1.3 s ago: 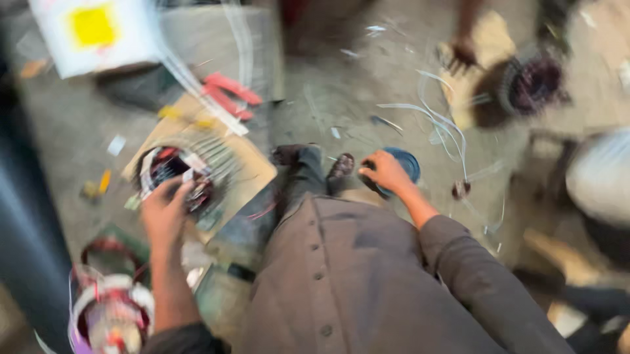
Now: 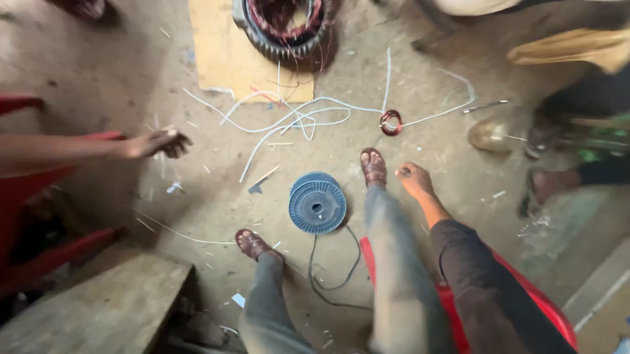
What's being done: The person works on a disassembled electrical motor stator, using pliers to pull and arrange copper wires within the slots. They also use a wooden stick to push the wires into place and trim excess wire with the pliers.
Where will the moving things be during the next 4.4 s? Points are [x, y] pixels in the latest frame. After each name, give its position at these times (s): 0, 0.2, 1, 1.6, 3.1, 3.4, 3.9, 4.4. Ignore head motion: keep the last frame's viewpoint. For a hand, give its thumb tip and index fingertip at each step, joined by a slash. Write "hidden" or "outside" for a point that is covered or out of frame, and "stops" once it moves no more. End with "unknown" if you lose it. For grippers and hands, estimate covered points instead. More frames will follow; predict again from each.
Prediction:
small red copper wire coil bundle: [391, 122] [391, 122] [386, 124] [334, 264] hidden hidden hidden hidden
left hand: [282, 269]/[274, 266] [296, 184]/[287, 185] [308, 189]/[294, 195] [247, 266]/[312, 245] outside outside outside outside
right hand: [385, 164]/[391, 157] [372, 135]/[382, 125] [387, 120]/[381, 119] [408, 303]/[386, 288] outside outside outside outside

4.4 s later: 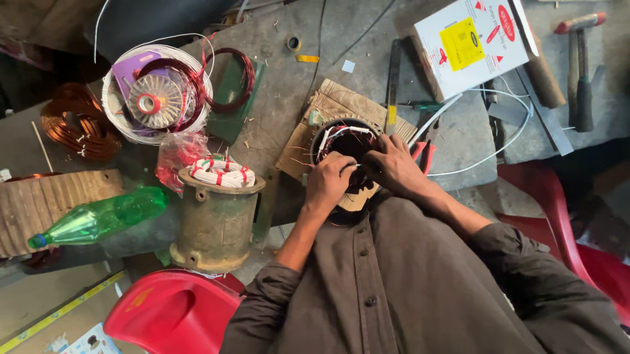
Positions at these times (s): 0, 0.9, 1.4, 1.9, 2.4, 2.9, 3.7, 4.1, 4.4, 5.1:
left hand: [355, 166]/[353, 161] [334, 173]/[331, 163] [337, 177]/[336, 172] [341, 176]/[344, 169] [341, 186]/[347, 177] [336, 180]/[346, 175] [308, 176]/[309, 169] [310, 150]/[302, 143] [330, 112]/[320, 102] [340, 182]/[338, 179]
right hand: [366, 172]/[366, 161] [363, 168]/[362, 163] [358, 177]/[351, 170] [375, 166]/[362, 161] [378, 172]/[365, 171] [370, 146]/[373, 145] [351, 104]/[341, 97] [361, 110]/[345, 113] [385, 150]/[379, 133] [398, 179]/[396, 168]

